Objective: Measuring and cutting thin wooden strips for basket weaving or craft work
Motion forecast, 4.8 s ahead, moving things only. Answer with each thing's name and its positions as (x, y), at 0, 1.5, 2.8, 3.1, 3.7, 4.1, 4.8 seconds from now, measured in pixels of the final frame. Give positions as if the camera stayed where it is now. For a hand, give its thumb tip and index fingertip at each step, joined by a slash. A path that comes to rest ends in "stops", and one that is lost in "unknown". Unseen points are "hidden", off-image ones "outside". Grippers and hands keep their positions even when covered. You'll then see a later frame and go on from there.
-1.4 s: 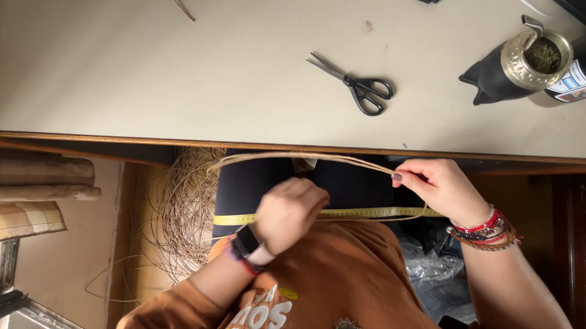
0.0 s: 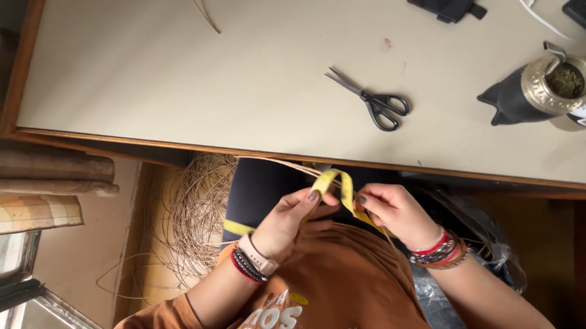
yellow measuring tape: (341, 179) (278, 177) (335, 54) (304, 27) (312, 42) (306, 34) (306, 34)
bunch of thin tan weaving strips: (307, 169) (312, 152) (298, 163) (296, 157) (296, 163) (319, 162) (345, 191)
left hand: (319, 193)/(335, 200) (211, 132)/(198, 127) (316, 35)/(333, 11) (286, 106)/(255, 100) (275, 24)/(283, 27) (324, 147)/(319, 120) (253, 175)/(249, 176)
right hand: (359, 197)/(355, 209) (359, 173)/(358, 188) (328, 168)/(311, 171) (330, 164)/(334, 178) (326, 170)/(333, 184) (328, 177)/(333, 187) (439, 213)/(435, 226)

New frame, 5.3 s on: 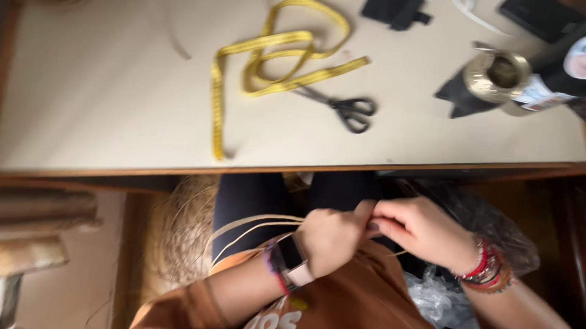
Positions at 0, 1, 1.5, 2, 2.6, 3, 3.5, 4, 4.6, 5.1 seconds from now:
bunch of thin tan weaving strips: (291, 219) (360, 218) (343, 208) (330, 209) (356, 194) (408, 199) (366, 200) (276, 227) (259, 234) (336, 215)
clear plastic bag with dark contents: (476, 228) (476, 228) (461, 224) (443, 236) (456, 220) stops
left hand: (380, 229)/(369, 212) (420, 249)/(406, 248) (368, 281)/(358, 279) (374, 252)/(365, 250) (388, 220)/(397, 225) (320, 185)/(319, 183) (310, 206)/(316, 199) (372, 217)/(360, 211) (369, 231)/(362, 199) (349, 234)/(342, 179)
right hand: (373, 225)/(373, 227) (443, 253)/(435, 238) (462, 233)/(462, 224) (470, 240)/(496, 220) (434, 231)/(414, 232) (491, 225)/(479, 228) (418, 210)/(410, 212) (369, 210)/(372, 219) (362, 216)/(374, 222) (357, 215)/(360, 220)

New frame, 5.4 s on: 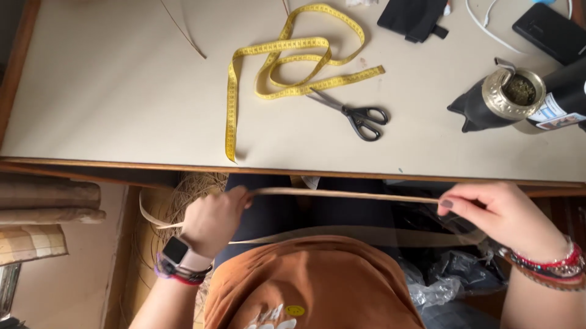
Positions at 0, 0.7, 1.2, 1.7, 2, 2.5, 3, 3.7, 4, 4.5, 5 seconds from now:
bunch of thin tan weaving strips: (343, 194) (330, 189) (334, 193) (345, 211) (352, 197) (364, 199) (291, 216) (349, 214) (332, 210) (329, 208) (331, 202)
left hand: (246, 203)/(253, 200) (242, 205)/(251, 191) (258, 203)/(249, 204) (289, 214)/(285, 217) (267, 203)/(272, 200) (303, 200)/(304, 199) (368, 239)/(373, 200) (329, 221)/(322, 226) (302, 232)/(304, 189) (295, 234)/(295, 191) (265, 218)/(274, 211)
right hand: (442, 204)/(433, 213) (419, 212)/(410, 213) (418, 205)/(410, 210) (402, 218)/(399, 229) (435, 209)/(432, 221) (421, 208)/(424, 225) (374, 227)/(379, 232) (375, 216)/(372, 220) (386, 211)/(384, 217) (378, 208)/(375, 216) (393, 203)/(390, 210)

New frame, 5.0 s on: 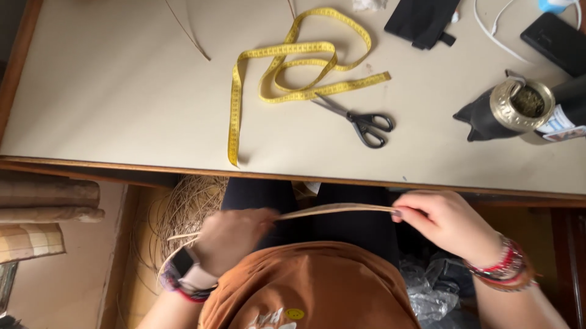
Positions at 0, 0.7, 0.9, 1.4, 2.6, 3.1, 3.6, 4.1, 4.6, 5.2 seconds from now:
black-handled scissors: (354, 118) (354, 119) (362, 145) (326, 206) (349, 136) stops
bunch of thin tan weaving strips: (334, 208) (314, 201) (278, 188) (298, 202) (293, 179) (305, 165) (283, 179) (242, 240) (332, 235) (332, 218)
left hand: (267, 223)/(276, 215) (294, 217)/(300, 230) (265, 201)/(274, 221) (292, 212)/(295, 233) (289, 195)/(305, 213) (309, 176)/(329, 175) (176, 147)/(185, 144) (329, 232)/(329, 224) (332, 248)/(324, 199) (288, 236)/(281, 190)
right hand: (399, 211)/(395, 219) (371, 137)/(367, 120) (380, 166)/(374, 141) (335, 238)/(320, 226) (336, 198)/(331, 193) (321, 198)/(320, 198) (376, 204)/(374, 215) (346, 228)/(359, 234) (356, 239)/(370, 242) (393, 220)/(389, 226)

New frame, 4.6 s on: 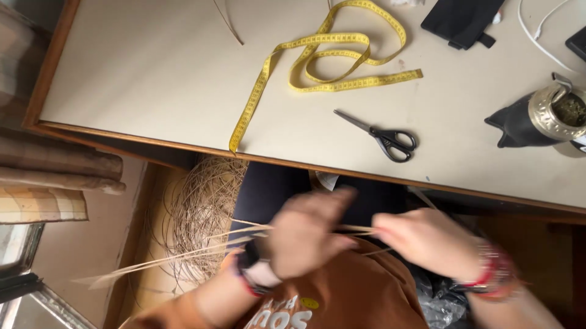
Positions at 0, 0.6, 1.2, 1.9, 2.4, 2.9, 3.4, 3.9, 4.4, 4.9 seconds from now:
bunch of thin tan weaving strips: (353, 229) (353, 213) (349, 191) (361, 210) (368, 215) (339, 226) (354, 230) (381, 254) (368, 222) (382, 222)
clear plastic bag with dark contents: (440, 292) (440, 292) (440, 292) (440, 292) (440, 292) (440, 292) (506, 270) (470, 272) (466, 280) (466, 280)
left hand: (353, 241)/(350, 192) (309, 226)/(306, 180) (277, 204)/(270, 182) (302, 223)/(316, 180) (304, 211)/(295, 213) (414, 250)/(400, 253) (421, 262)/(406, 261) (375, 251)/(364, 251) (418, 267)/(410, 264) (293, 198)/(287, 199)
right hand: (377, 236)/(392, 240) (416, 220)/(412, 227) (424, 220)/(433, 229) (419, 226)/(430, 235) (434, 233)/(446, 246) (470, 249)/(466, 240) (439, 271)/(449, 248) (502, 289)/(506, 279) (442, 274)/(418, 252) (478, 260)/(486, 273)

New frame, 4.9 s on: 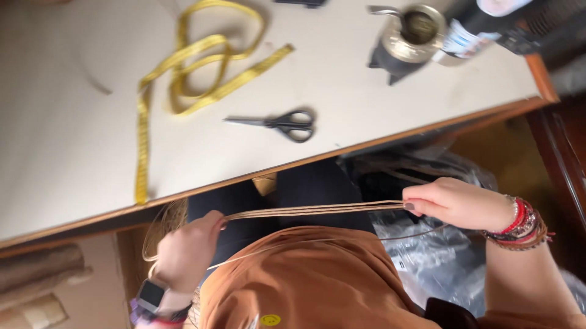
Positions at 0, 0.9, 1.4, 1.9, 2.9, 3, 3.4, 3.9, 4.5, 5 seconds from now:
bunch of thin tan weaving strips: (313, 209) (304, 230) (289, 201) (276, 200) (287, 194) (281, 188) (292, 200) (299, 198) (282, 193) (278, 192)
left hand: (222, 224)/(219, 227) (295, 258)/(270, 196) (220, 242)/(219, 217) (206, 227)/(194, 236) (223, 227)/(232, 220) (219, 227)/(208, 227) (252, 249)/(239, 227) (256, 230)/(262, 221) (202, 228)/(210, 218) (208, 226)/(216, 222)
right hand: (410, 207)/(422, 215) (346, 223)/(357, 223) (376, 200)/(376, 200) (367, 193)/(376, 199) (355, 188)/(365, 193) (365, 186)/(374, 190) (356, 188)/(365, 195) (355, 190)/(359, 192) (356, 182)/(365, 186) (348, 184)/(363, 190)

